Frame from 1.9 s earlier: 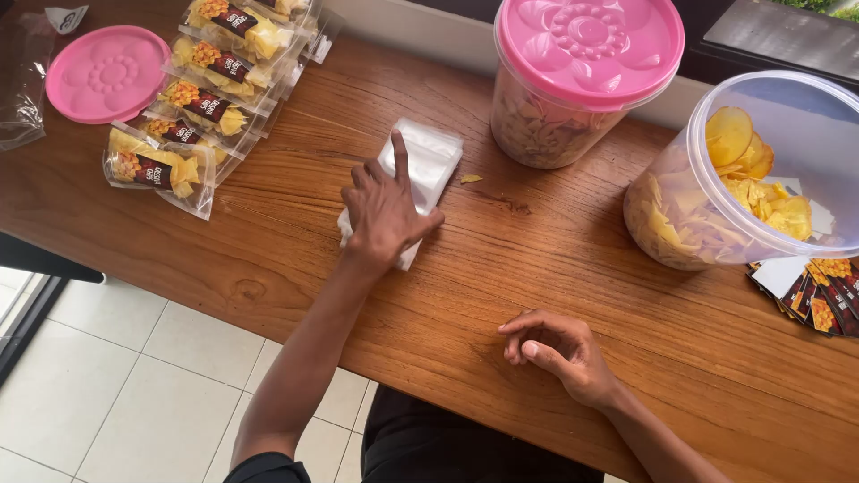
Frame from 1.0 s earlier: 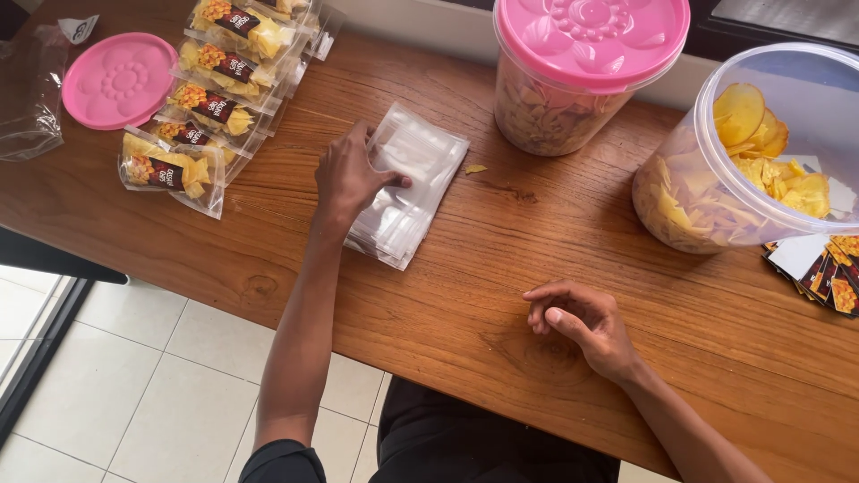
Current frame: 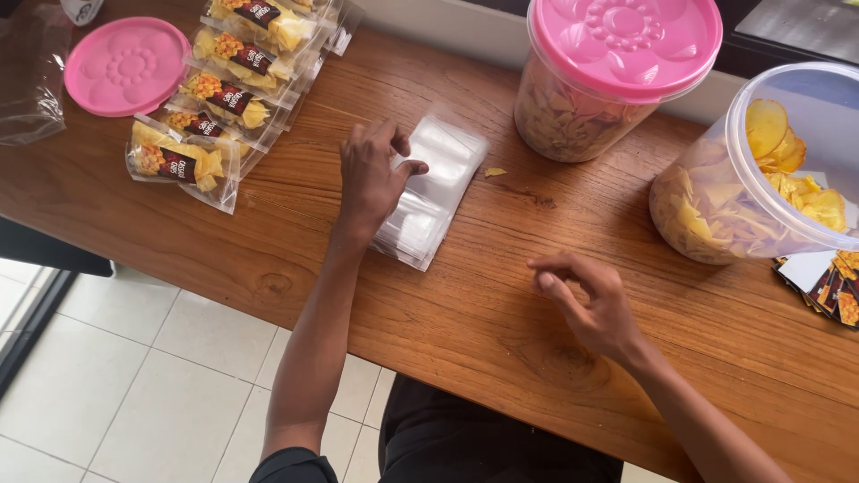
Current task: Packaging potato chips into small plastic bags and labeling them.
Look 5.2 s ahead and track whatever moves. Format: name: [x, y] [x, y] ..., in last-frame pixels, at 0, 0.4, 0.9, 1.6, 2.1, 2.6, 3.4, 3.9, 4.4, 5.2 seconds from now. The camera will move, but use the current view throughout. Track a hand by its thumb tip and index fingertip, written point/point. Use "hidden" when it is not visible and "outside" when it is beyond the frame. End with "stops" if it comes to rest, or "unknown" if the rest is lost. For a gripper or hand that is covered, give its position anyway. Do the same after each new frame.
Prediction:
small clear plastic bag: [429, 181] [477, 207] [579, 199] [675, 240] [673, 246] [678, 248] [680, 276] [696, 249] [620, 219] [618, 213]
open clear tub of chips: [765, 166] [765, 166] [765, 166] [765, 166] [765, 166] [765, 166] [786, 140] [844, 149] stops
left hand: [429, 166]/[405, 156] [472, 208]/[463, 199] [662, 242]/[640, 211] [688, 294]/[693, 264] [686, 285]/[691, 258] [668, 269]/[685, 258] [655, 282]/[661, 287] [651, 253]/[656, 251] [673, 276]/[678, 276] [638, 275]/[628, 278]
right hand: [540, 275]/[530, 261] [519, 193]/[529, 153] [636, 234]/[630, 227] [675, 263]/[670, 247] [669, 267]/[663, 254] [660, 263]/[660, 252] [832, 222]/outside [734, 261]/[731, 245] [665, 281]/[670, 284] [645, 262]/[638, 274]

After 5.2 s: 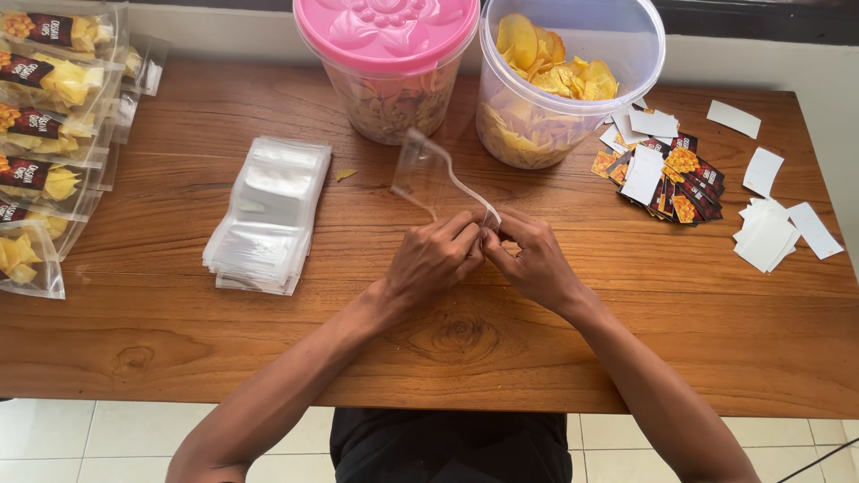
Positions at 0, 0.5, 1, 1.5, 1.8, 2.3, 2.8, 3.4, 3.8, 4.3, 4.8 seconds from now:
small clear plastic bag: [440, 185] [447, 181] [439, 192] [475, 188] [424, 192] [420, 209] [428, 211] [431, 212] [432, 221] [419, 193] [383, 173]
left hand: [475, 239]/[471, 244] [471, 229]/[454, 242] [467, 234]/[450, 247] [493, 263]/[484, 264] [431, 196]/[458, 165] [443, 192]/[445, 172] [438, 191]/[453, 178] [429, 194]/[456, 188] [417, 181]/[435, 186] [468, 208]/[442, 175] [420, 174]/[413, 154]
right hand: [478, 225]/[479, 237] [494, 230]/[503, 234] [474, 256]/[467, 256] [493, 242]/[464, 198] [457, 273]/[434, 218] [456, 280]/[429, 236] [444, 293]/[431, 244] [441, 302]/[431, 252] [438, 295]/[430, 250] [463, 283]/[451, 238] [794, 203]/[810, 211]

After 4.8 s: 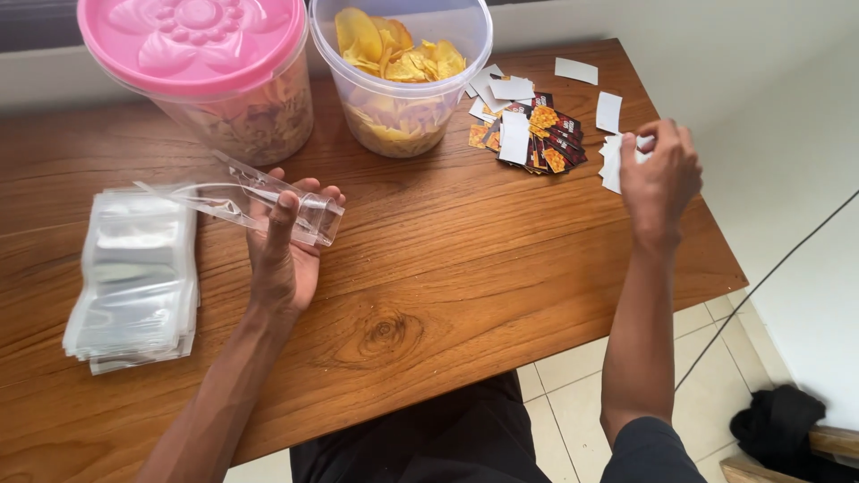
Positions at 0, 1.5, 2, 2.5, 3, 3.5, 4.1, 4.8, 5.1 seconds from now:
small clear plastic bag: [248, 201] [164, 206] [159, 201] [195, 200] [203, 200] [212, 197] [260, 205] [258, 211] [262, 213]
white label backing paper: hidden [308, 219] [319, 307] [328, 294] [480, 270] [552, 231] hidden hidden hidden
left hand: [285, 194]/[279, 173] [194, 197]/[244, 170] [187, 196]/[222, 172] [214, 202]/[230, 160] [224, 199]/[240, 162] [238, 206]/[257, 161] [282, 216]/[294, 175] [277, 213]/[286, 181] [279, 214]/[291, 183]
right hand: [631, 137]/[644, 141] [333, 212]/[308, 213] [315, 294]/[313, 304] [334, 275]/[321, 288] [481, 265]/[464, 269] [568, 218]/[551, 226] [542, 153]/[533, 150] [394, 82]/[394, 84] [396, 123]/[383, 102]

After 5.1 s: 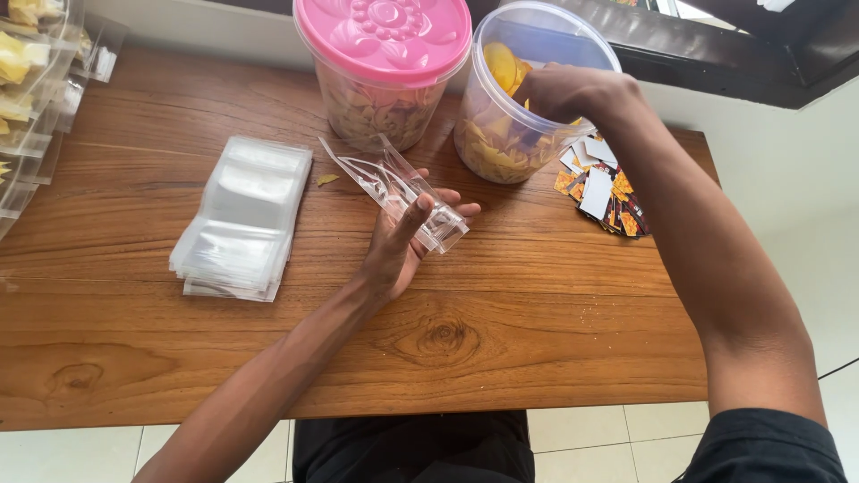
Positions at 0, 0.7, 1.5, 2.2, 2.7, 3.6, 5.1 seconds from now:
small clear plastic bag: [400, 196] [398, 196] [400, 202] [399, 198] [400, 204] [412, 209] [427, 229]
yellow potato chip: hidden hidden [565, 76] [474, 240] [471, 242] [442, 234] [432, 221]
left hand: [426, 200]/[424, 177] [420, 199]/[423, 178] [406, 199]/[423, 191] [427, 214]/[452, 180] [432, 206]/[437, 184] [425, 217]/[454, 208] [413, 194]/[450, 194]
right hand: [519, 152]/[508, 130] [545, 103]/[541, 104] [594, 61]/[604, 65] [516, 235]/[501, 240] [504, 248]/[501, 249] [463, 255]/[460, 264] [470, 255]/[469, 249]

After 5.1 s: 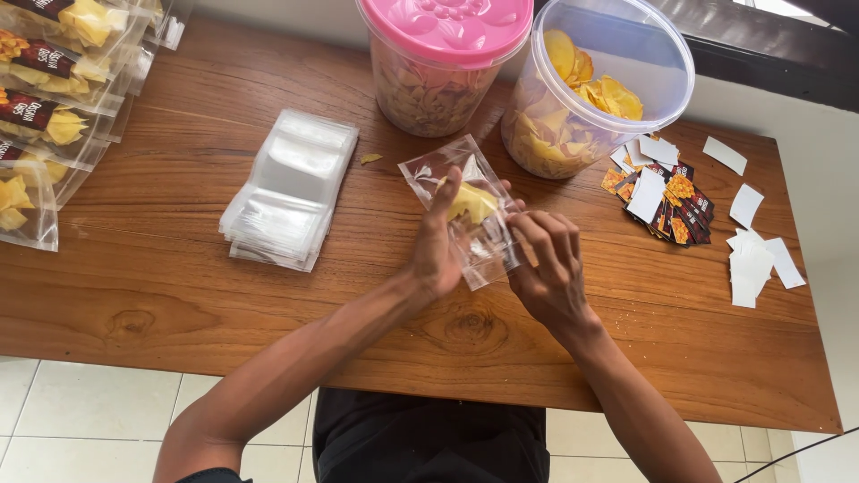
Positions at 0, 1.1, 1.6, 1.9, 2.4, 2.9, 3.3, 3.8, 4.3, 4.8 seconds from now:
small clear plastic bag: [463, 212] [459, 207] [456, 210] [455, 214] [455, 215] [465, 221] [470, 209] [454, 190] [448, 185] [449, 185]
yellow potato chip: [470, 204] [460, 191] [459, 194] [458, 196] [455, 200] [457, 206] [455, 199] [426, 175] stops
left hand: [454, 174]/[491, 179] [503, 177]/[494, 179] [493, 190]/[483, 184] [476, 195]/[468, 190] [442, 177]/[493, 194] [467, 186]/[495, 198] [493, 199]/[491, 191] [461, 173]/[459, 170] [451, 170]/[455, 170] [452, 171]/[459, 171]
right hand: [504, 242]/[505, 236] [490, 247]/[480, 228] [487, 248]/[489, 243] [488, 250]/[494, 251] [474, 248]/[497, 248] [482, 252]/[486, 232] [503, 245]/[509, 229] [599, 71]/[592, 77] [557, 123]/[558, 109] [606, 106]/[588, 117]

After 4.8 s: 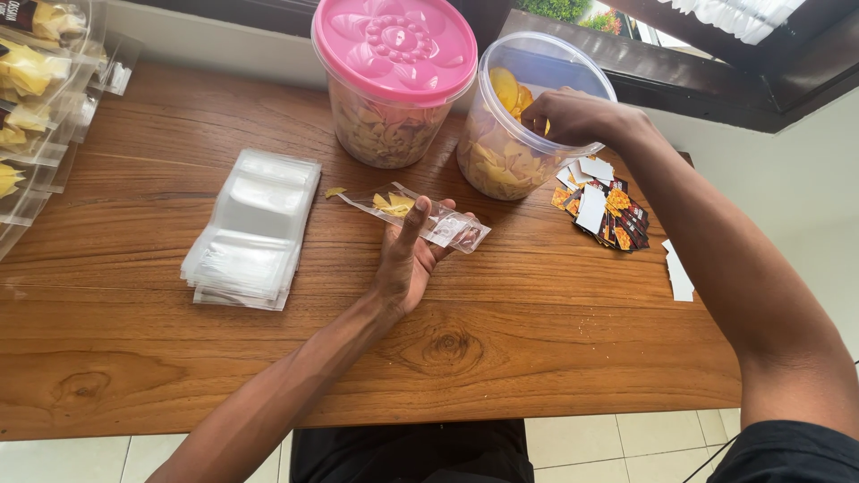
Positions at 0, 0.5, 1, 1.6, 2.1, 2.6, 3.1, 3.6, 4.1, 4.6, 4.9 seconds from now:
small clear plastic bag: [421, 216] [422, 216] [418, 215] [415, 212] [407, 208] [404, 210] [399, 212] [407, 222] [418, 219] stops
yellow potato chip: [393, 205] [394, 204] [387, 204] [382, 204] [373, 204] [373, 208] [375, 210] [387, 212] [389, 208] [383, 203] [382, 201]
yellow potato chip: hidden hidden hidden [563, 132] [546, 140] [469, 214] [454, 220] [433, 222] [430, 221] [423, 216] [423, 215]
left hand: [424, 203]/[428, 202] [426, 201]/[422, 186] [417, 193]/[422, 185] [399, 192]/[420, 186] [397, 184]/[403, 179] [401, 187]/[390, 191] [420, 195]/[383, 189] [409, 192]/[422, 195] [403, 192]/[435, 195] [399, 193]/[428, 194] [399, 192]/[422, 194]
right hand: [552, 135]/[538, 146] [526, 179]/[526, 157] [534, 180]/[532, 157] [554, 126]/[550, 130] [540, 171]/[547, 153] [485, 214]/[485, 206] [483, 225]/[482, 213] [467, 235]/[450, 223] [504, 240]/[466, 229] [522, 178]/[503, 165] [524, 169]/[495, 165]

